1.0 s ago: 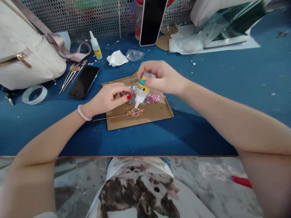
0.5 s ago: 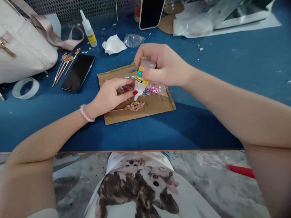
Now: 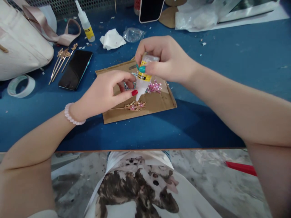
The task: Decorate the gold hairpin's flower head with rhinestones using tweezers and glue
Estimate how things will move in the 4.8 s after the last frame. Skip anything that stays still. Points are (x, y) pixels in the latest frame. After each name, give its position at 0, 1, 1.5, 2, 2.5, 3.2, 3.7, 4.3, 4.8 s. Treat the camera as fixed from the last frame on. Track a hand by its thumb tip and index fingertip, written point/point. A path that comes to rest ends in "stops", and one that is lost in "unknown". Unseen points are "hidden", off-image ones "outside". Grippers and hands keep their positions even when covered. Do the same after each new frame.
left hand: (135, 92)/(136, 82) (146, 89)/(134, 91) (145, 86)/(135, 92) (144, 87)/(133, 94) (140, 88)/(133, 92) stops
right hand: (142, 71)/(140, 68) (125, 76)/(146, 80) (125, 81)/(145, 80) (122, 82)/(143, 81) (123, 82)/(142, 83) (120, 81)/(145, 81) (122, 78)/(143, 82) (123, 82)/(140, 84) (123, 82)/(141, 83)

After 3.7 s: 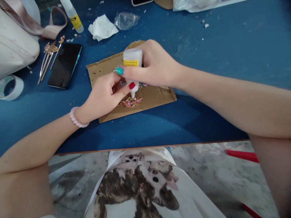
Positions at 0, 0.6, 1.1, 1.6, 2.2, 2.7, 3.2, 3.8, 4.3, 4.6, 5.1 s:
glue bottle with yellow label: (132, 69) (132, 69) (133, 68) (133, 68) (134, 68) (134, 69) (135, 69) hidden hidden (171, 61) (173, 59)
gold hairpin with pink rhinestone flowers: (126, 103) (126, 103) (126, 103) (126, 103) (126, 103) (126, 103) (126, 104) (124, 105) (121, 104) (119, 102) (120, 92)
left hand: (135, 84)/(129, 88) (134, 85)/(128, 88) (134, 84)/(127, 88) (137, 84)/(128, 88) (141, 85)/(130, 86) (130, 89)/(119, 87) (110, 108)/(103, 108) (108, 106)/(103, 110) (105, 107)/(102, 112) (104, 106)/(102, 112) (102, 95)/(104, 99)

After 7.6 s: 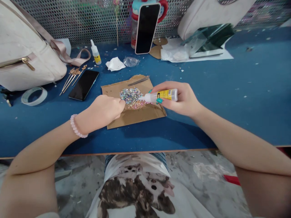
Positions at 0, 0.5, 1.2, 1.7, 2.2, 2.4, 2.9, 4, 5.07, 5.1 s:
glue bottle with yellow label: (161, 96) (162, 96) (157, 102) (157, 102) (157, 103) (158, 102) (158, 102) (159, 98) (177, 62) (178, 61)
gold hairpin with pink rhinestone flowers: (132, 105) (132, 105) (131, 106) (131, 105) (131, 105) (131, 105) (131, 105) (132, 105) (113, 73) (113, 73)
left hand: (118, 109)/(115, 111) (117, 108)/(115, 110) (116, 107)/(114, 109) (117, 107)/(114, 109) (117, 107)/(115, 108) (117, 107)/(115, 109) (117, 107)/(115, 109) (117, 107)/(114, 110) (104, 85)/(104, 86) (103, 85)/(104, 85)
right hand: (156, 101)/(150, 96) (157, 101)/(151, 96) (156, 107)/(148, 102) (155, 108)/(148, 103) (155, 108)/(148, 103) (155, 107)/(148, 102) (156, 107)/(149, 102) (157, 103)/(151, 98) (170, 73)/(174, 64) (170, 73)/(175, 64)

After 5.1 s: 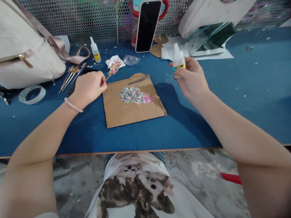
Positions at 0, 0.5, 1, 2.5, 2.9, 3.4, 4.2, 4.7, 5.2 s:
glue bottle with yellow label: (179, 59) (177, 67) hidden (165, 63) stops
gold hairpin with pink rhinestone flowers: (112, 71) (121, 76) (133, 109) (128, 115) (128, 115) (128, 115) (131, 121) (129, 117) (129, 119)
metal tweezers: (139, 79) (139, 79) (139, 79) (141, 71) (136, 92) (138, 86) (143, 91) (144, 95) (141, 95)
left hand: (103, 83)/(103, 84) (109, 88)/(108, 87) (117, 111)/(115, 114) (111, 114)/(113, 119) (111, 115)/(113, 120) (111, 115)/(115, 120) (110, 122)/(117, 123) (110, 116)/(116, 121) (110, 118)/(116, 123)
right hand: (171, 72)/(176, 63) (166, 77)/(175, 68) unknown

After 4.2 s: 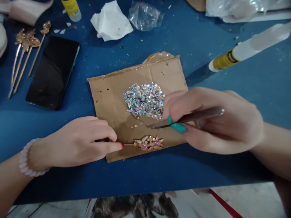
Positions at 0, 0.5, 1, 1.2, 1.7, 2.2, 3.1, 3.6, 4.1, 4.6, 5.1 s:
metal tweezers: (189, 118) (183, 118) (179, 123) (174, 130) (171, 128) (171, 125) (174, 130) (174, 131) (177, 137) (175, 133) (172, 133)
left hand: (110, 144)/(121, 147) (109, 142)/(120, 148) (109, 143)/(119, 149) (109, 143)/(117, 152) (108, 145)/(116, 151) (108, 145)/(117, 151) (108, 144)/(115, 151) (109, 143)/(114, 151) stops
right hand: (175, 124)/(176, 129) (166, 125)/(166, 132) (158, 123)/(157, 130) (157, 122)/(152, 134) (154, 126)/(151, 133) (153, 129)/(151, 131) (155, 129)/(149, 132) (154, 129)/(150, 134) (157, 127)/(155, 137) (154, 126)/(151, 137) (152, 129)/(149, 138)

